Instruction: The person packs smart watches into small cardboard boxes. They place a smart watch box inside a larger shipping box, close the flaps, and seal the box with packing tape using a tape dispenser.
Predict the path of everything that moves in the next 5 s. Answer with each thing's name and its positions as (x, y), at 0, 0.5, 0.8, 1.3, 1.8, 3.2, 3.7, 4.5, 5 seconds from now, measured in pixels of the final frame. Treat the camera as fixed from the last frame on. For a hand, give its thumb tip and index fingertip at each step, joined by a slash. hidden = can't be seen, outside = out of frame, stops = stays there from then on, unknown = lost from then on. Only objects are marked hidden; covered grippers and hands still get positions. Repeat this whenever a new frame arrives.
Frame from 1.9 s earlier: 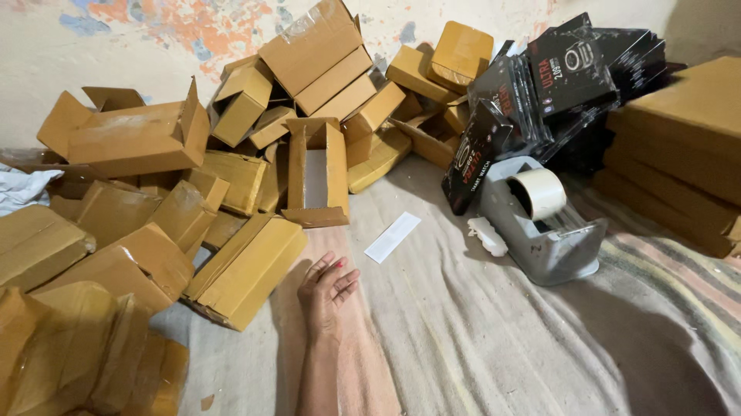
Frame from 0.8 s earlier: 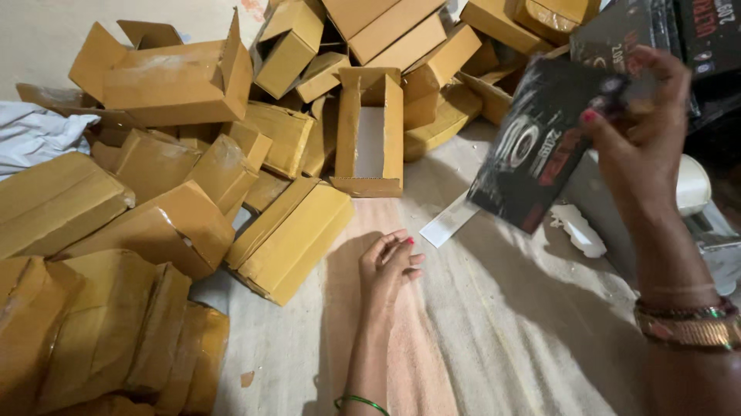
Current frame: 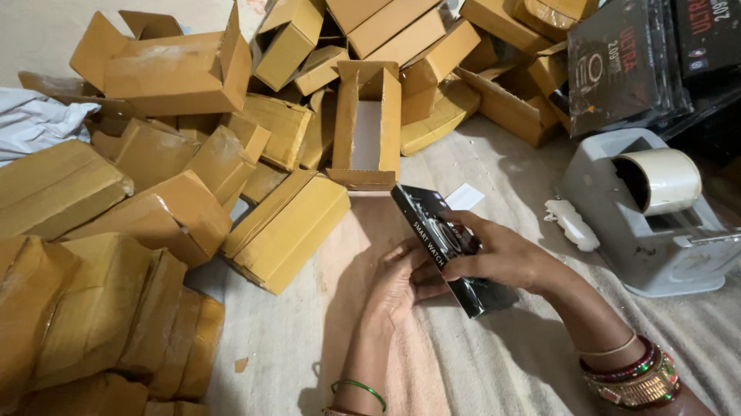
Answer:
black smart watch box (printed lid): (452, 248) (455, 243) (469, 230) (509, 210) (513, 204) (513, 204) (513, 204) (518, 173) (509, 199)
white tray with watch and accessories: hidden (444, 270) (446, 259) (442, 245) (439, 246) (435, 249) (446, 256) (449, 253) (442, 259)
white leaflet with QR codes: hidden hidden (469, 258) (466, 253) (473, 251) (497, 217) (495, 217) (514, 213) (527, 210)
left hand: (421, 245)/(432, 238) (422, 242)/(434, 236) (416, 248)/(426, 246) (420, 249)/(419, 241) (418, 249)/(416, 238) (420, 257)/(422, 247) (419, 257)/(422, 254) (427, 256)/(423, 252) (427, 268)/(420, 254)
right hand: (448, 273)/(446, 217) (453, 262)/(449, 218) (475, 236)/(467, 202) (488, 225)/(498, 197) (473, 254)/(485, 223) (448, 268)/(449, 243) (486, 236)/(520, 195) (563, 170)/(544, 166) (470, 243)/(470, 235)

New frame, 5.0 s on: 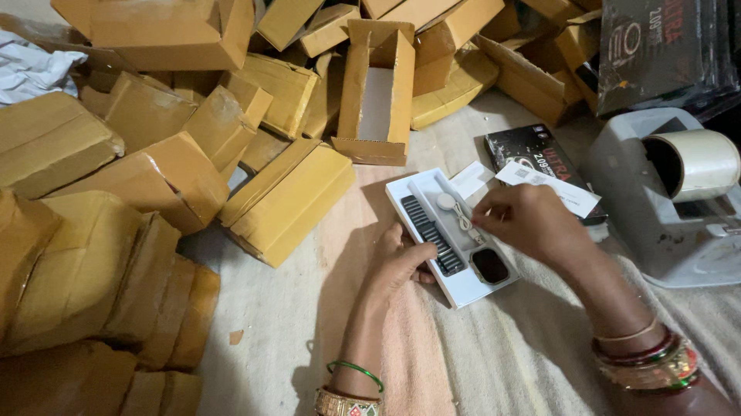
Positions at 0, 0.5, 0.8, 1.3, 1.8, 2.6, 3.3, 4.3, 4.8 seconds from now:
black smart watch box (printed lid): (542, 171) (542, 171) (542, 171) (542, 171) (542, 171) (462, 209) (430, 234) (450, 247) (536, 153)
white tray with watch and accessories: (450, 238) (450, 236) (451, 240) (443, 245) (438, 245) (440, 249) hidden hidden hidden
white leaflet with QR codes: (548, 188) (548, 188) (530, 188) (512, 196) (434, 220) (437, 227) hidden hidden hidden
left hand: (434, 247)/(426, 233) (434, 250)/(427, 230) (434, 249)/(426, 233) (426, 256)/(419, 239) (416, 236)/(417, 239) (397, 213)/(418, 237) (393, 207)/(385, 203) (379, 202)/(383, 201) (326, 209)/(279, 185)
right hand: (481, 223)/(482, 214) (469, 225)/(471, 217) (516, 218)/(533, 184) (518, 225)/(523, 195) (435, 234)/(440, 226) (474, 242)/(491, 183) (446, 304)/(433, 218) (450, 237)/(447, 224) (547, 160)/(544, 156)

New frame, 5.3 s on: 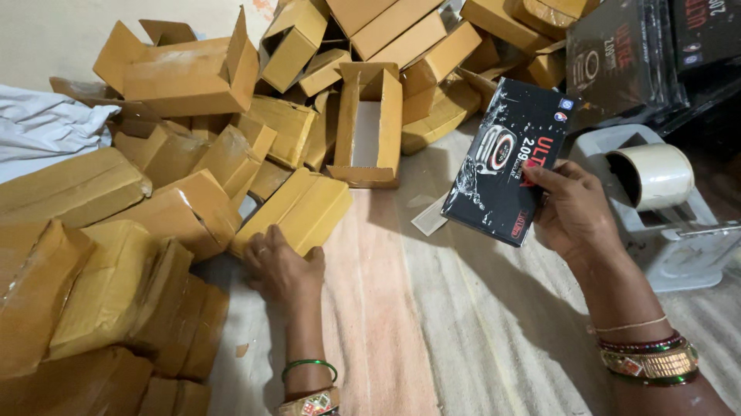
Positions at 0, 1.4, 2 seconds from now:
black smart watch box (printed lid): (509, 162) (582, 99) (407, 156)
open narrow cardboard box with white bottom: (367, 125) (443, 232) (456, 250)
left hand: (315, 252)/(272, 228) (417, 192)/(416, 189) (423, 260)/(414, 225)
right hand: (531, 167)/(532, 162) (603, 128)/(617, 102) (459, 190)/(472, 142)

